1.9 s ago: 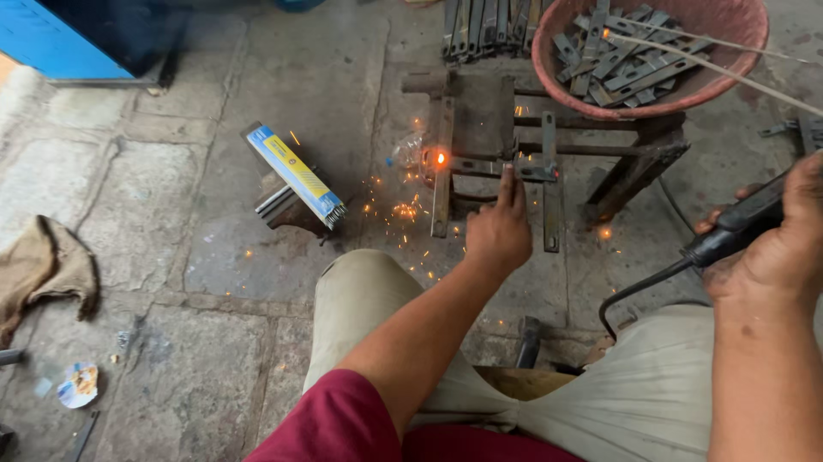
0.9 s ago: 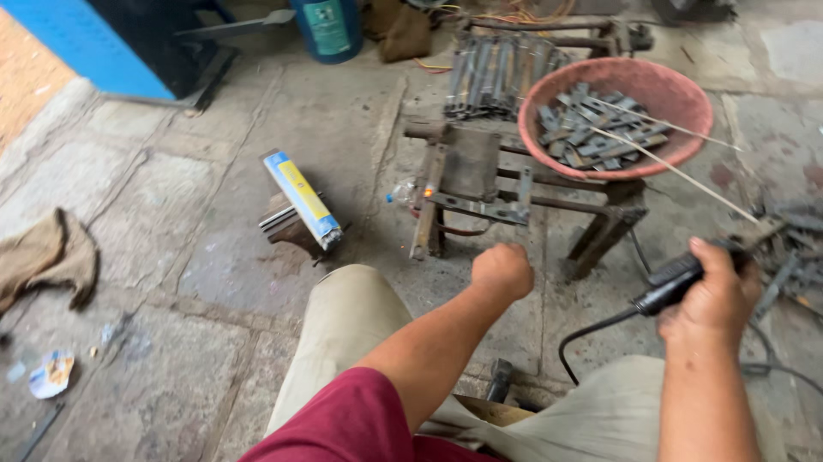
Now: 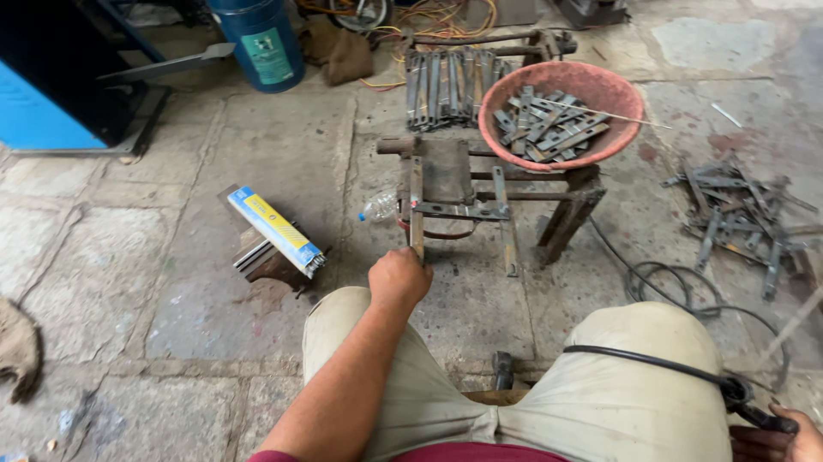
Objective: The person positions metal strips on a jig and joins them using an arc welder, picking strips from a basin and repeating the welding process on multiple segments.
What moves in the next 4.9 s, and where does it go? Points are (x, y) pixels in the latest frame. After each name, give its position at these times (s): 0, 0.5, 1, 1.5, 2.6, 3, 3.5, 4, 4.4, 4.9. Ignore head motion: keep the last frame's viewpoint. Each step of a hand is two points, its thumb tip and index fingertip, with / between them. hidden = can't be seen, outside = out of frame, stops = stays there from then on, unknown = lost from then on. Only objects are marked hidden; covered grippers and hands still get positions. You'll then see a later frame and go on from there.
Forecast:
black welding electrode holder with rod: (761, 413) (760, 407) (760, 407) (760, 407) (760, 407) (766, 390) (610, 233) (555, 246) (560, 246) (565, 243)
H-shaped welded metal strip assembly: (459, 210) (461, 210) (456, 213) (457, 213) (451, 213) (442, 193) (436, 175) stops
left hand: (429, 267)/(411, 266) (428, 266)/(408, 265) (425, 266)/(407, 265) (424, 266)/(407, 265) (507, 254)/(502, 247) (466, 170)/(464, 189) (420, 168)/(433, 183) (434, 187)/(445, 190) (430, 175)/(445, 188) (433, 172)/(447, 187)
right hand: (778, 369)/(762, 370) (505, 261)/(538, 266) (500, 271)/(518, 276) (500, 271)/(518, 280) (814, 394)/(786, 401) (803, 366)/(773, 371) (554, 254)/(600, 214) (522, 276)/(566, 222) (528, 276)/(569, 223) (530, 273)/(573, 218)

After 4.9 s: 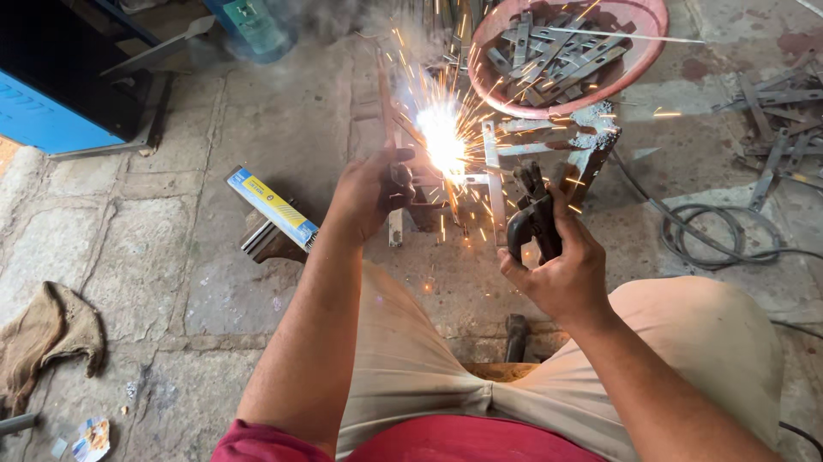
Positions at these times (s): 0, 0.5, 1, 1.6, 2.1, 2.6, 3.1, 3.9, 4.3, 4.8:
black welding electrode holder with rod: (535, 216) (540, 213) (538, 216) (566, 206) (512, 221) (459, 218) stops
H-shaped welded metal strip assembly: (414, 136) (418, 142) (420, 143) (412, 142) (400, 171) (404, 163) stops
left hand: (388, 143)/(412, 156) (389, 144)/(411, 157) (389, 141)/(412, 153) (373, 150)/(400, 162) (364, 222)/(368, 234) (368, 225)/(373, 230) (371, 223)/(375, 228) stops
right hand: (504, 251)/(549, 181) (505, 251)/(554, 180) (507, 252)/(562, 178) (520, 235)/(571, 187) (479, 233)/(505, 205) (431, 244)/(455, 193) (435, 241)/(455, 202) (436, 243)/(452, 197) (439, 241)/(460, 205) (435, 245)/(453, 199)

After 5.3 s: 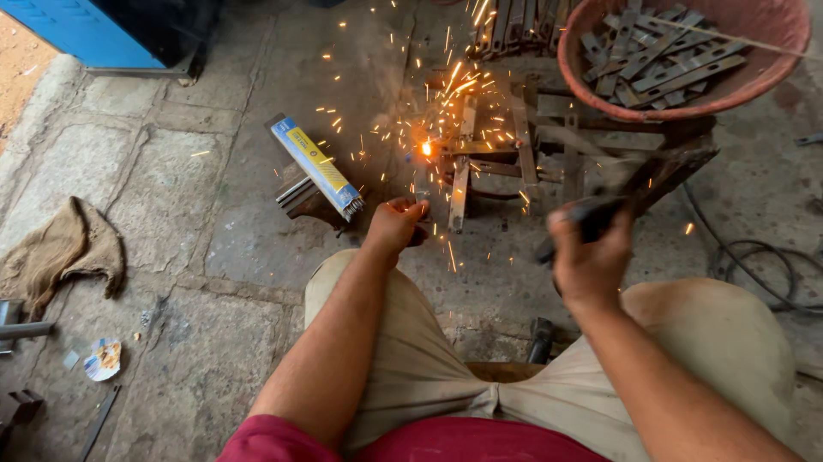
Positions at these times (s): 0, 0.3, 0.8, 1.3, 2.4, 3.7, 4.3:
black welding electrode holder with rod: (598, 212) (706, 272) outside outside hidden hidden hidden
H-shaped welded metal strip assembly: (473, 148) (474, 148) (632, 47) outside outside hidden hidden
bundle of flat metal strips: hidden hidden hidden hidden outside (470, 5) (474, 15)
single dark metal strip: hidden hidden hidden hidden (475, 23) (384, 76) (384, 76)
left hand: (426, 202)/(427, 211) (425, 202)/(429, 209) (566, 159)/(566, 164) (724, 338)/(730, 308) (541, 267)/(558, 245) (484, 173)/(496, 169) (410, 105)/(425, 120)
right hand: (557, 211)/(581, 201) (721, 252)/(709, 244) outside outside (492, 35)/(503, 31) (486, 34)/(490, 22) (526, 79)/(517, 75)

